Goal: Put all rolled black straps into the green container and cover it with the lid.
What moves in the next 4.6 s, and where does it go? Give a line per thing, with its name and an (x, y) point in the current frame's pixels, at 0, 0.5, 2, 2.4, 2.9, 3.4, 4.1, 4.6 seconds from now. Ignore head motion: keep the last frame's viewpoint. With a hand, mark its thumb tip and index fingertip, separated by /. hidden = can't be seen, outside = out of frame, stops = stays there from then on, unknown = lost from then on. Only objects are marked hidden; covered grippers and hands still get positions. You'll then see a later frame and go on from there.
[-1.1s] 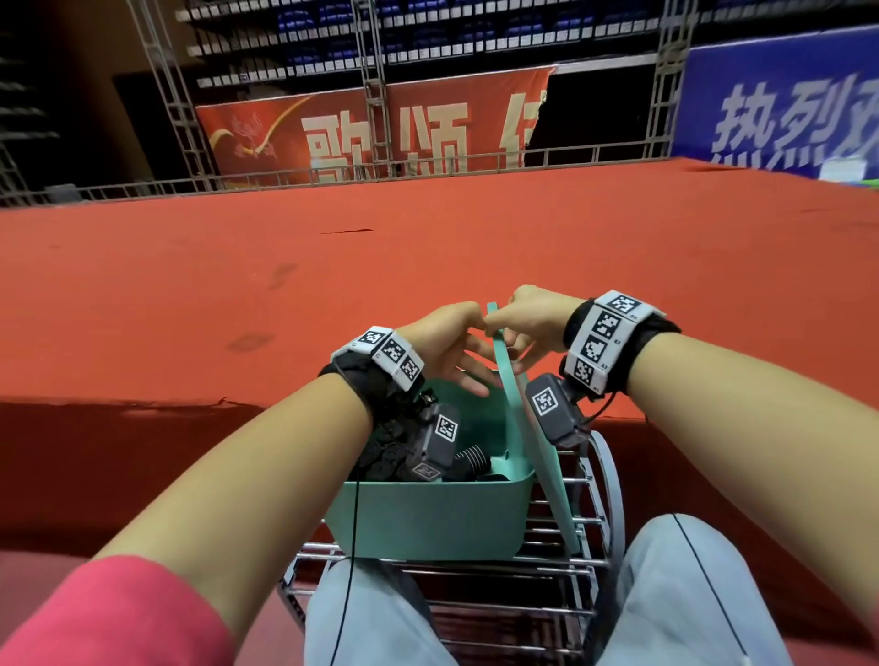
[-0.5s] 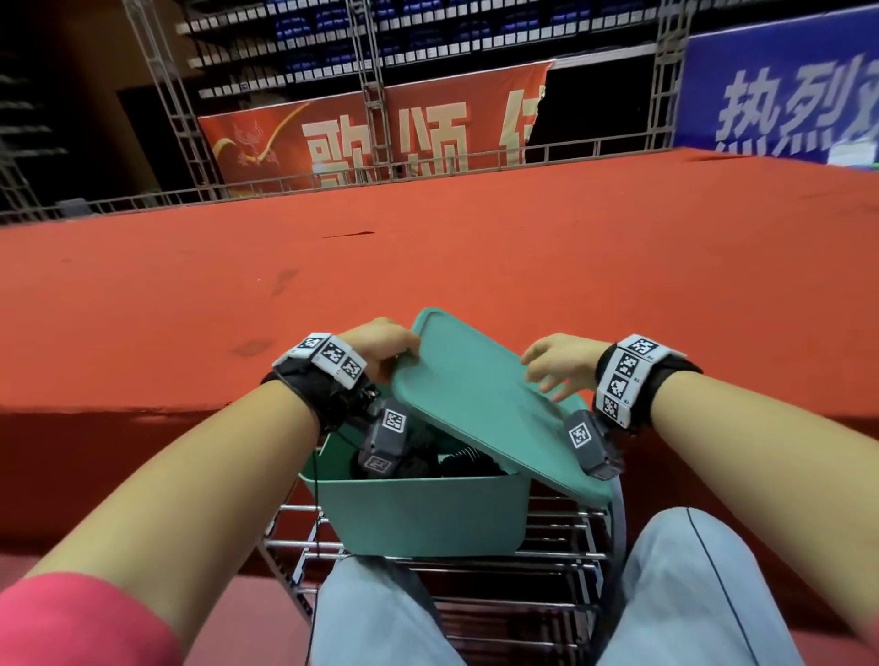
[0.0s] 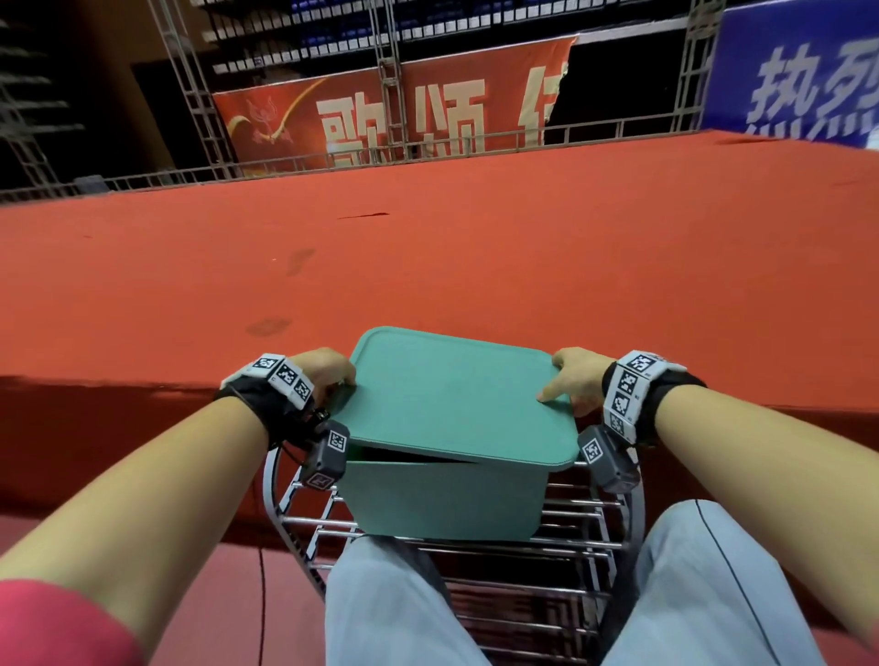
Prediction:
green plastic lid: (455, 395) (438, 403) (445, 413) (441, 417) stops
left hand: (343, 385)/(344, 388) (334, 404)/(332, 402) (345, 386)/(346, 385) (363, 365)/(369, 356) (359, 361)/(361, 361) (359, 360)/(362, 364) (357, 364)/(367, 359) (349, 384)/(357, 365)
right hand: (539, 406)/(552, 387) (523, 402)/(530, 382) (522, 361)/(527, 359) (517, 353)/(506, 351) (517, 355)/(510, 358) (516, 353)/(514, 357) (513, 357)/(508, 357) (509, 365)/(498, 354)

